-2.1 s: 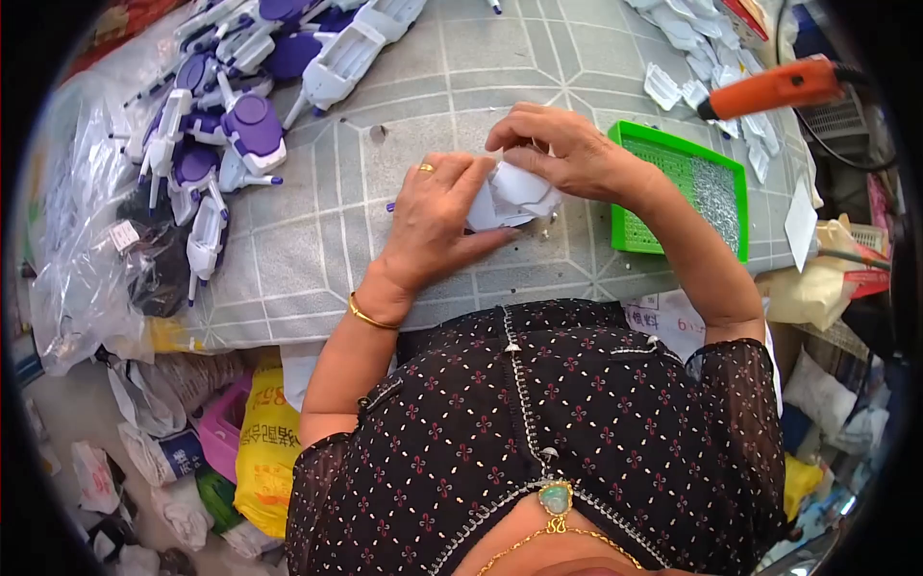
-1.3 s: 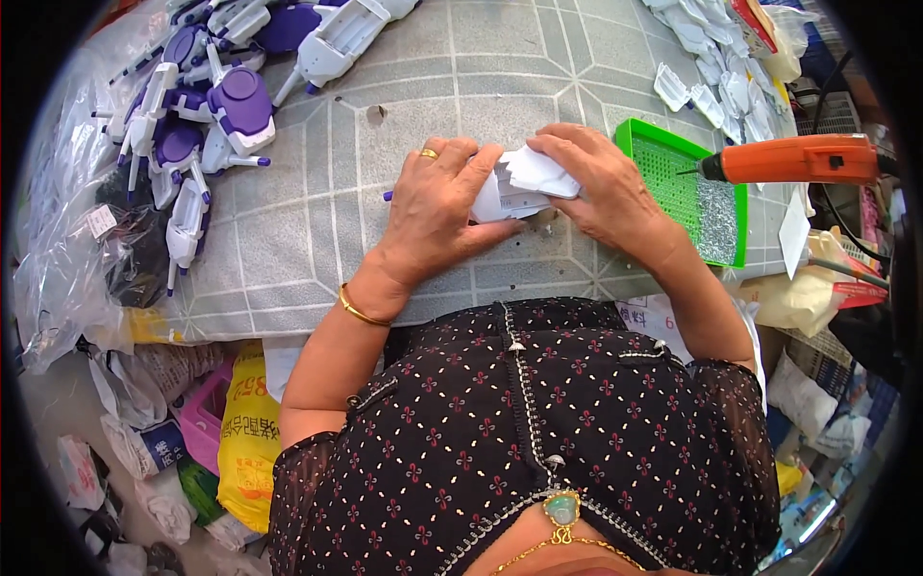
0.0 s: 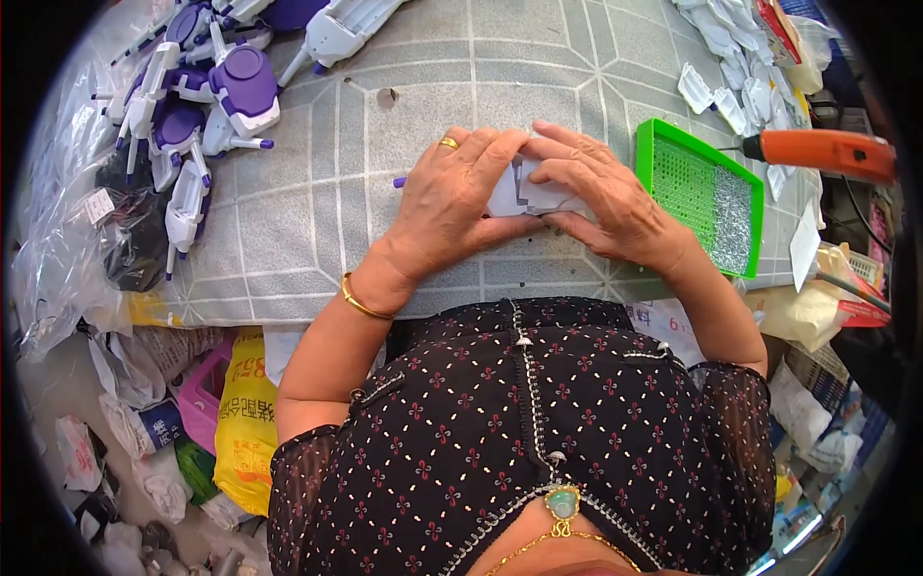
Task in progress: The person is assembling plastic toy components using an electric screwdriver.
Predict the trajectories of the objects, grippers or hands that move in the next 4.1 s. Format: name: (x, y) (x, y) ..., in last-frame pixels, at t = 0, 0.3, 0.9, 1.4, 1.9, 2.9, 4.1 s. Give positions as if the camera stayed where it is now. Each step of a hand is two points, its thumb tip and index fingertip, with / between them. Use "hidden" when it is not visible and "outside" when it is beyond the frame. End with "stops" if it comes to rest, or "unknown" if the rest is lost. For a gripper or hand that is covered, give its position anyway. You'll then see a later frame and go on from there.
orange electric screwdriver: (822, 151) (822, 151) (822, 151) (822, 151) (822, 151) (828, 187) (805, 177)
right hand: (558, 212)/(534, 175) (564, 212)/(547, 177) (570, 205)/(552, 151) (569, 208)/(540, 156) (573, 201)/(572, 140) (763, 153)/(775, 126) (765, 151)/(759, 144)

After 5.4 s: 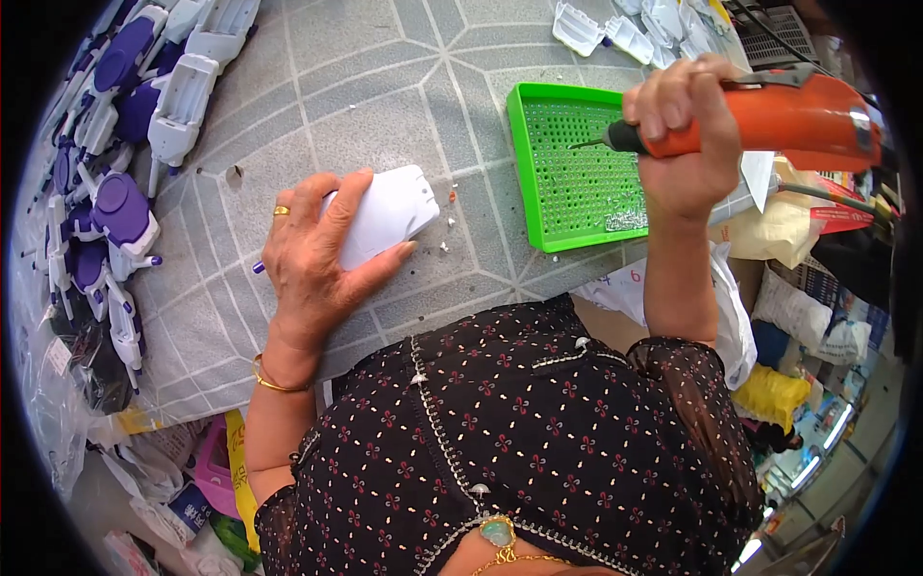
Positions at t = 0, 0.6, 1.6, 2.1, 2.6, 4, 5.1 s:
white and purple toy walkie-talkie: (363, 220) (367, 221) (370, 220) (345, 238) (297, 428) hidden hidden
white plastic battery cover: (399, 203) (402, 204) (404, 203) (376, 219) hidden hidden hidden
orange electric screwdriver: (753, 118) (611, 118) (587, 103) (613, 141) (633, 23) (714, 7) (714, 7)
white and purple toy walkie-talkie: (124, 213) (124, 213) (124, 213) (124, 213) (124, 213) (277, 207) (358, 162)
left hand: (397, 245)/(367, 175) (406, 246)/(373, 178) (407, 244)/(375, 177) (390, 256)/(340, 200) (298, 424)/(298, 417) (242, 280)/(237, 175) (278, 146)/(386, 113)
right hand: (702, 87)/(682, 68) (569, 108)/(496, 64) (463, 115)/(489, 121) (526, 129)/(502, 116) outside (313, 277)/(283, 139) (741, 142)/(736, 129)

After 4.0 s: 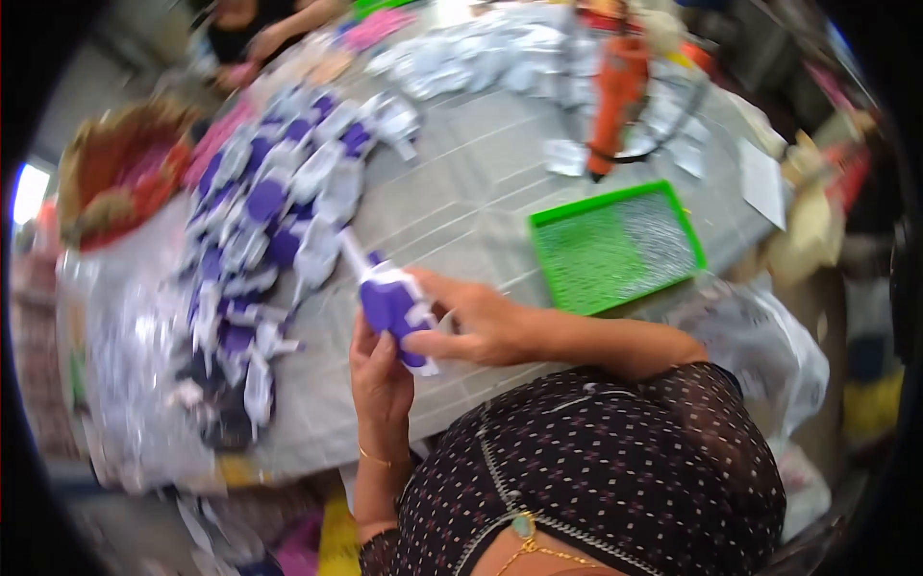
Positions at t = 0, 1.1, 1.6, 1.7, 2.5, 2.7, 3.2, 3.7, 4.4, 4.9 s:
orange electric screwdriver: (616, 89) (616, 89) (616, 89) (616, 89) (616, 89) (616, 89) (616, 89) (616, 89) (656, 133) (644, 177)
white and purple toy walkie-talkie: (397, 314) (450, 284) (464, 268) (461, 264) (450, 276) (451, 276) (437, 265) (457, 292) (459, 307) (463, 308)
white plastic battery cover: hidden (705, 197) (462, 291) (461, 285) (442, 304) (446, 303) (445, 280) (476, 286) stops
left hand: (384, 335)/(377, 285) (401, 270)/(457, 251) (403, 267)/(443, 239) (399, 267)/(435, 238) (386, 285)/(434, 250) (407, 280)/(440, 251) (422, 284)/(421, 241) (481, 313)/(453, 261) (487, 315)/(461, 274) (488, 315)/(465, 276)
right hand: (423, 334)/(405, 266) (707, 189)/(701, 179) (483, 326)/(449, 283) (475, 322)/(447, 270) (463, 328)/(436, 285) (465, 332)/(438, 288) (460, 272)/(457, 244) (476, 277)/(465, 258) (608, 155)/(617, 127) (584, 191)/(591, 181)

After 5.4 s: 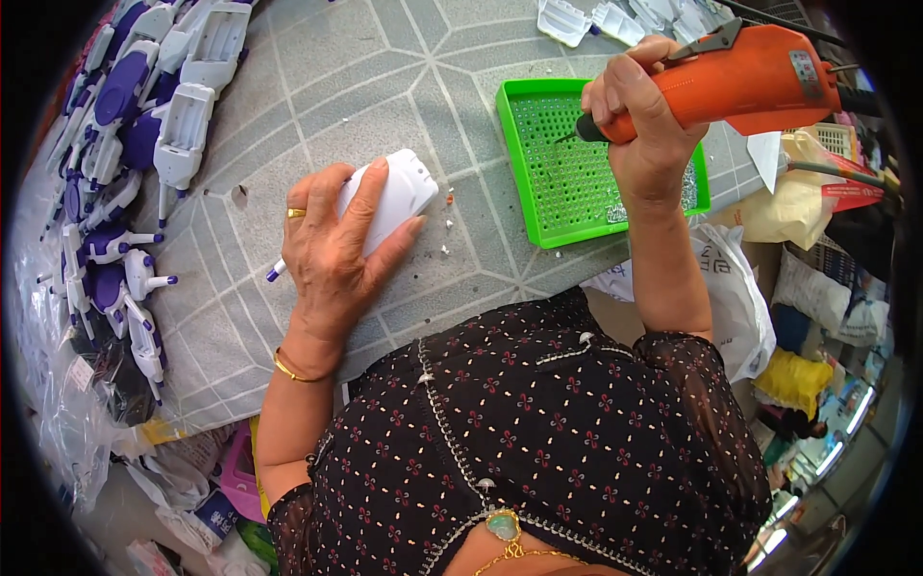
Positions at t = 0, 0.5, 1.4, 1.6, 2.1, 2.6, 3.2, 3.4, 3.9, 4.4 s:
orange electric screwdriver: (718, 89) (725, 91) (470, 72) (471, 71) (477, 76) (481, 75) (467, 90) (368, 140) (458, 59) outside
white and purple toy walkie-talkie: (372, 206) (374, 205) (370, 208) (370, 208) (370, 207) (371, 207) (370, 209) (370, 209) (369, 210) (281, 446)
white plastic battery cover: (402, 187) (404, 186) (405, 187) (404, 187) (405, 186) (406, 186) (405, 187) (405, 188) (405, 187) (285, 429)
left hand: (411, 223)/(382, 167) (411, 223)/(384, 165) (413, 223)/(386, 168) (414, 223)/(387, 168) (417, 223)/(386, 167) (417, 223)/(386, 167) (415, 224)/(387, 169) (416, 224)/(387, 167) (416, 224)/(385, 168) (288, 447)/(282, 427)
right hand: (624, 66)/(630, 67) (636, 72)/(642, 59) (428, 56)/(474, 33) (430, 57)/(474, 35) (435, 61)/(480, 41) (438, 57)/(482, 40) (427, 60)/(471, 56) (383, 99)/(448, 114) (369, 135)/(368, 65) (538, 17)/outside

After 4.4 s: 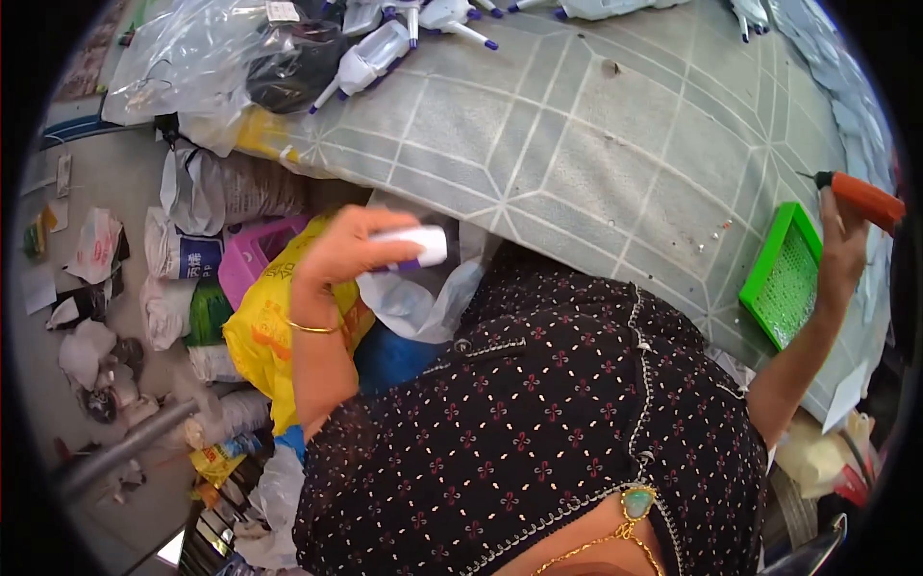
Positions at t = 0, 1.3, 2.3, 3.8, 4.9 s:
white and purple toy walkie-talkie: (444, 13) (576, 106) (679, 193) (693, 184) (689, 170)
white plastic battery cover: hidden hidden (853, 272) (715, 229) (698, 196)
left hand: (410, 254)/(416, 236) (553, 100)/(580, 99) (656, 199)/(670, 149) (698, 135)/(709, 145) (659, 108)/(711, 137)
right hand: (834, 198)/(840, 187) (608, 211)/(596, 210) (843, 259)/(849, 262) (707, 221)/(726, 210) (674, 235)/(715, 173)

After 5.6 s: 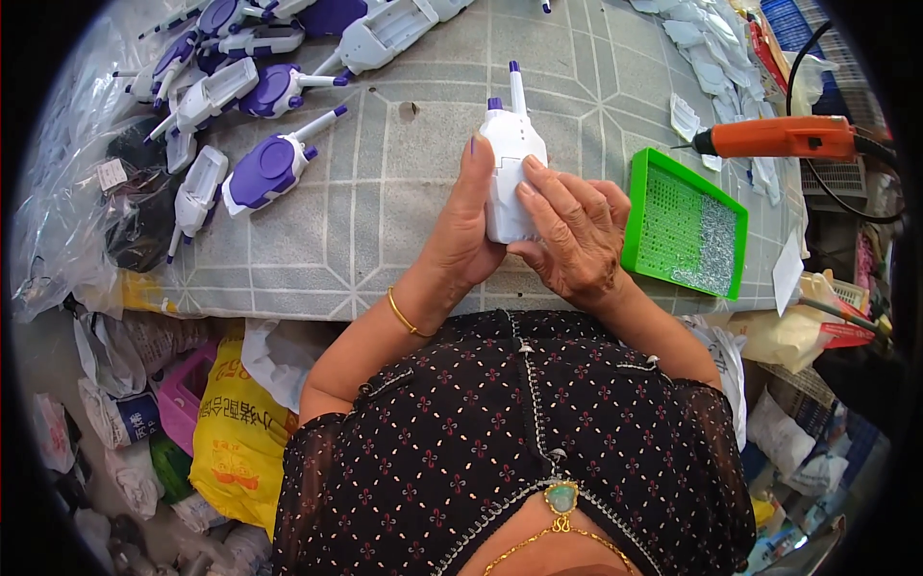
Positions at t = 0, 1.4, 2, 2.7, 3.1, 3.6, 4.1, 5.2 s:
orange electric screwdriver: (779, 138) (779, 138) (779, 138) (802, 174) (785, 189) (778, 181) (798, 194) (746, 174)
white and purple toy walkie-talkie: (513, 176) (501, 148) (506, 182) (523, 189) stops
white plastic battery cover: (516, 202) (524, 172) (537, 183) (551, 187) (553, 187) stops
left hand: (460, 139)/(529, 140) (476, 138)/(484, 119) (518, 218)/(534, 160) (532, 221)/(549, 164) (529, 221)/(551, 165) (528, 220)/(551, 165) (549, 222)/(553, 169) (550, 221)/(555, 170)
right hand: (513, 243)/(527, 187) (512, 208)/(535, 126) (618, 199)/(639, 160) (760, 132)/(778, 122) (731, 155)/(741, 148) (727, 153)/(736, 147) (763, 168)/(766, 161) (692, 160)/(701, 145)

